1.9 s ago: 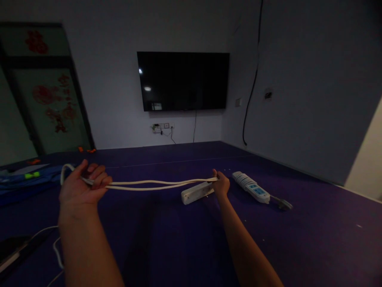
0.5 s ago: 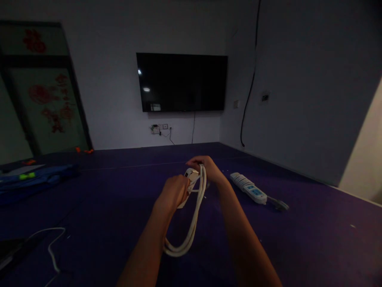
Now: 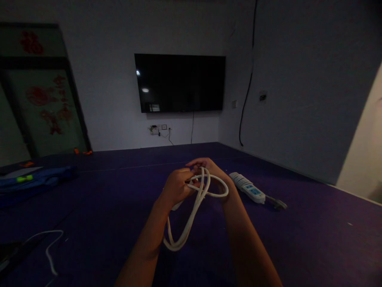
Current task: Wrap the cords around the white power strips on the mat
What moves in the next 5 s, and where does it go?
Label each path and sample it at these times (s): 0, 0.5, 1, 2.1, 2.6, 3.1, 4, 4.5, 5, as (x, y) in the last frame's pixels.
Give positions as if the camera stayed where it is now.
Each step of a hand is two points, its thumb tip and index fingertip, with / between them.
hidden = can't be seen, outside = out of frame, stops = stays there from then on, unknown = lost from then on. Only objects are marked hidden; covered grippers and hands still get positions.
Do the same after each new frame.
plain white power strip with cord: (177, 204) (155, 203) (149, 203) (140, 209) (140, 211) (137, 210) stops
left hand: (199, 182)/(194, 185) (196, 176)/(198, 168) (182, 171)/(187, 172) (181, 182)/(184, 179) (176, 182)/(178, 179) unknown

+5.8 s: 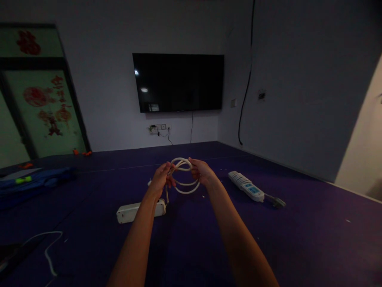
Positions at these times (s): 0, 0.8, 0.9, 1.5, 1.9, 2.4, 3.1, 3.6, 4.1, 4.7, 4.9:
left hand: (169, 162)/(175, 168) (180, 169)/(169, 166) (179, 169)/(170, 165) (179, 171)/(177, 162) (183, 173)/(178, 162) (180, 168)/(172, 161) (159, 167)/(160, 170) (167, 168)/(167, 170) (176, 171)/(176, 175) (182, 166)/(179, 163) (189, 170)/(182, 172)
right hand: (187, 158)/(190, 164) (189, 147)/(185, 160) (190, 149)/(182, 157) (191, 160)/(189, 153) (188, 163)/(188, 154) (186, 161)/(180, 154) (162, 173)/(160, 171) (172, 159)/(174, 162) (176, 157)/(180, 164) (173, 159)/(180, 168) (176, 156)/(181, 169)

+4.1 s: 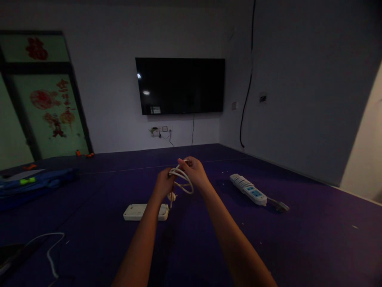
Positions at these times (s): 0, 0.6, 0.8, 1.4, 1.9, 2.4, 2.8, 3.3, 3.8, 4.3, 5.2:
left hand: (178, 173)/(178, 177) (184, 168)/(180, 165) (191, 173)/(184, 174) (186, 172)/(182, 181) (190, 176)/(188, 179) (193, 182)/(191, 178) (194, 183)/(193, 179) (189, 180)/(187, 181) (190, 181)/(188, 179) (194, 186)/(192, 183) (188, 184)/(181, 168)
right hand: (178, 159)/(182, 166) (175, 161)/(182, 170) (178, 158)/(183, 171) (181, 157)/(181, 170) (189, 149)/(188, 163) (197, 145)/(194, 160) (200, 143)/(197, 159) (191, 154)/(188, 159) (193, 148)/(184, 167) (201, 146)/(195, 169) (196, 146)/(190, 159)

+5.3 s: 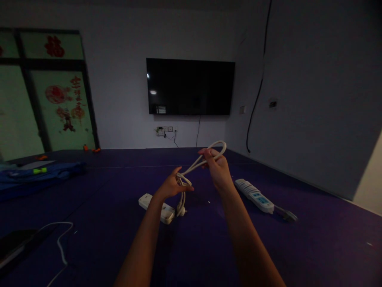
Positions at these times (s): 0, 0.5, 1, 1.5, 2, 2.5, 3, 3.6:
plain white power strip with cord: (156, 208) (157, 208) (158, 210) (155, 205) (160, 198) (163, 201) (155, 193) (130, 196)
left hand: (192, 189)/(182, 167) (163, 184)/(161, 181) (146, 197)/(144, 196) (149, 190)/(143, 186) (154, 192)/(155, 177) (161, 204)/(162, 168) (154, 190)/(150, 167) (130, 194)/(124, 190)
right hand: (205, 149)/(198, 156) (175, 180)/(172, 178) (171, 209)/(168, 194) (161, 221)/(160, 195) (171, 193)/(169, 196) (176, 186)/(175, 193) (180, 170)/(170, 182) (184, 168)/(172, 176)

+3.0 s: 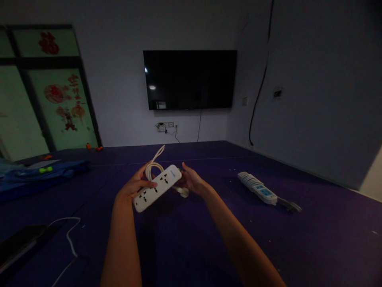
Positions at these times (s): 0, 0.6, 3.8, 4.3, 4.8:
plain white power strip with cord: (158, 188) (133, 192) hidden hidden (86, 232)
left hand: (156, 186)/(152, 163) (134, 190)/(127, 187) unknown
right hand: (182, 165)/(172, 177) (186, 163)/(174, 171) (186, 161)/(175, 170) (191, 158)/(180, 167) (203, 153)/(193, 159)

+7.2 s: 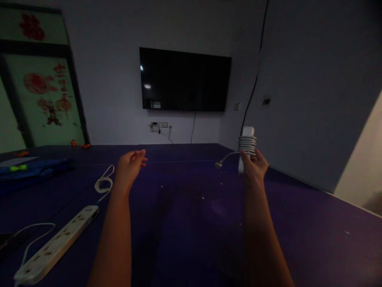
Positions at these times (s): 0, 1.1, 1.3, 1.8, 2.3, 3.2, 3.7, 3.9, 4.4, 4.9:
white power strip with blue sockets: hidden (174, 158) (169, 158) (164, 157) (161, 162) (167, 164) (164, 170) (168, 170) (169, 175) (172, 171)
left hand: (146, 151)/(146, 157) (175, 149)/(181, 156) (171, 148)/(177, 157) (178, 155)/(173, 157) (164, 158)/(166, 158) (159, 159)/(166, 157) (156, 156)/(174, 161) (160, 156)/(176, 163) (161, 156)/(179, 166) (172, 162)/(180, 162)

